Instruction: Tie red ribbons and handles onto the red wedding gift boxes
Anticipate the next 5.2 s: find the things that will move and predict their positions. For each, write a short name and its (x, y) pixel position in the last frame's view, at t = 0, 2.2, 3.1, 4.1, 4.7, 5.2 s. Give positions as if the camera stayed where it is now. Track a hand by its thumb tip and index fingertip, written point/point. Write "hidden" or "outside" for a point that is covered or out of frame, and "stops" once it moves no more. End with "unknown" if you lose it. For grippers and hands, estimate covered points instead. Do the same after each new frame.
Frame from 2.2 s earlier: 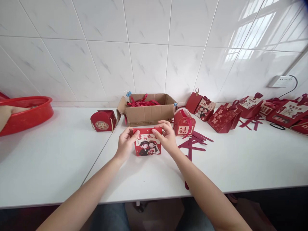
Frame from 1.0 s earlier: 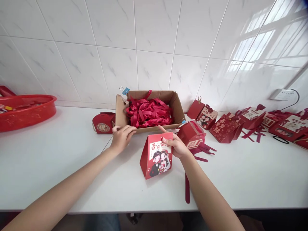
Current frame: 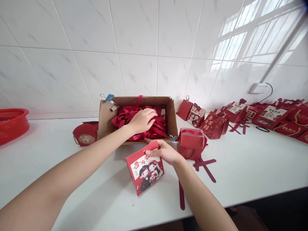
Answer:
cardboard box of red ribbons: (139, 120) (147, 119) (146, 118) (141, 118) (138, 121) (136, 121)

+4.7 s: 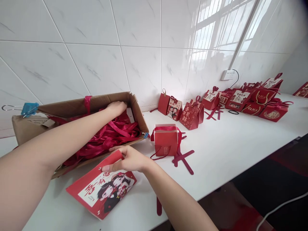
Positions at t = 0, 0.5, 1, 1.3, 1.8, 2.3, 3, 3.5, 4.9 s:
red gift box with bride and groom picture: (103, 186) (100, 190) (99, 188) (103, 177) (108, 171) (104, 173) (98, 177) (111, 166) (117, 163)
cardboard box of red ribbons: (87, 133) (83, 133) (89, 130) (89, 130) (89, 130) (89, 130) (98, 123) (82, 123) (83, 124)
right hand: (100, 178)/(100, 168) (97, 181)/(99, 173) (96, 173)/(101, 168) (102, 161)/(104, 150) (108, 154)/(111, 151) (104, 161)/(112, 160) (98, 164)/(104, 165) (112, 150)/(117, 149) (115, 148)/(120, 146)

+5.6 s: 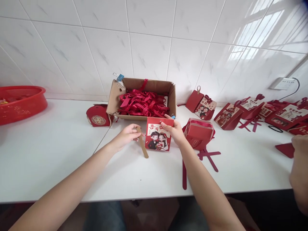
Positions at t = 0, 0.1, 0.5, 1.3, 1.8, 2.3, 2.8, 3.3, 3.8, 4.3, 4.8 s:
red gift box with bride and groom picture: (159, 135) (159, 134) (157, 138) (151, 147) (149, 150) (147, 149) (147, 150) (147, 150) (149, 144) (162, 134) (160, 137)
gold handle strap: (142, 143) (141, 148) (135, 148) (148, 113) (145, 114) (145, 121) (149, 131) (150, 130) (146, 124) (171, 112) (166, 114)
left hand: (145, 133)/(141, 130) (145, 136)/(140, 132) (143, 135)/(141, 135) (148, 127)/(155, 128) (148, 131)/(152, 129) (148, 129)/(149, 127) (148, 129)/(149, 127) (148, 129)/(150, 127) (143, 133)/(149, 131) (134, 127)/(136, 125) (139, 129)/(140, 130)

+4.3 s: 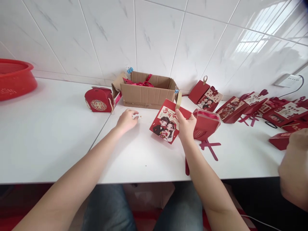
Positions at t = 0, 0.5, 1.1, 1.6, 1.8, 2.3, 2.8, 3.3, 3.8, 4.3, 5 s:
red gift box with bride and groom picture: (168, 122) (165, 125) (161, 126) (158, 128) (158, 128) (156, 127) (154, 124) (150, 126) (161, 126) (151, 125) (154, 127)
gold handle strap: (179, 100) (173, 102) (164, 97) (158, 98) (157, 98) (148, 100) (131, 121) (135, 122) (155, 97) (144, 117) (144, 119)
left hand: (137, 114)/(138, 112) (141, 117)/(141, 118) (158, 124)/(156, 123) (158, 121)/(156, 123) (158, 121)/(155, 123) (158, 122)/(149, 120) (156, 128)/(155, 118) (141, 105)/(137, 107) (137, 112)/(143, 116) (148, 113)/(148, 110) (154, 117)/(156, 121)
right hand: (177, 110)/(177, 112) (172, 111)/(173, 114) (164, 119)/(164, 117) (160, 122)/(160, 120) (160, 121)/(160, 121) (159, 124)/(157, 122) (156, 128)/(155, 128) (152, 132)/(153, 132) (163, 118)/(164, 118) (154, 130)/(153, 130) (156, 128)/(155, 126)

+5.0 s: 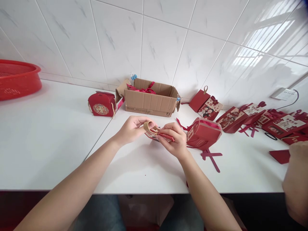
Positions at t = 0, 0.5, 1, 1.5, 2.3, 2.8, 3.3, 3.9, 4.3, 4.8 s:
red gift box with bride and groom picture: (157, 134) (157, 135) (160, 135) (161, 131) (160, 130) (160, 134) (162, 134) (159, 136) (228, 163) (249, 146)
gold handle strap: (148, 126) (150, 126) (151, 130) (154, 136) (155, 135) (154, 134) (155, 130) (154, 129) (272, 143) (272, 130)
left hand: (158, 125)/(159, 128) (158, 125)/(159, 128) (154, 136)/(158, 131) (157, 133)/(157, 135) (153, 131)/(153, 132) (151, 132)/(158, 131) (154, 131)/(158, 128) (155, 132)/(156, 127) (159, 133)/(157, 115) (157, 133)/(158, 117)
right hand: (159, 135)/(158, 133) (159, 135)/(159, 133) (159, 134)/(161, 132) (160, 135)/(158, 129) (161, 133)/(160, 133) (161, 133)/(159, 135) (160, 133)/(161, 133) (159, 132)/(160, 133) (246, 149)/(253, 151) (262, 134)/(274, 138)

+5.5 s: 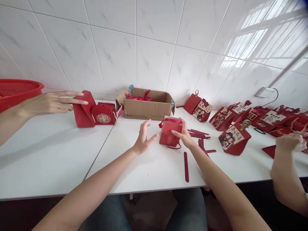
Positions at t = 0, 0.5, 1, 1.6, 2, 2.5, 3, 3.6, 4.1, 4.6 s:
red house-shaped gift box with cord handle: (171, 132) (153, 138) (153, 138) (156, 141) stops
red satin ribbon: (172, 121) (158, 129) (162, 131) (164, 133) (171, 133) (172, 132) (170, 129) (162, 126) (163, 128) (164, 128)
left hand: (157, 135)/(151, 120) (149, 125)/(146, 120) (147, 123)/(150, 126) (156, 130)/(146, 134) (155, 131)/(146, 137) (155, 130)/(145, 135) (148, 123)/(138, 130) (115, 127)/(112, 123) (112, 96)/(113, 101) (153, 82)/(154, 85)
right hand: (174, 130)/(179, 118) (163, 137)/(161, 133) (163, 132)/(164, 124) (167, 131)/(168, 132) (171, 130)/(173, 139) (177, 131)/(183, 140) (184, 125)/(186, 135) (190, 119)/(185, 121) (192, 113)/(190, 112) (177, 93)/(179, 95)

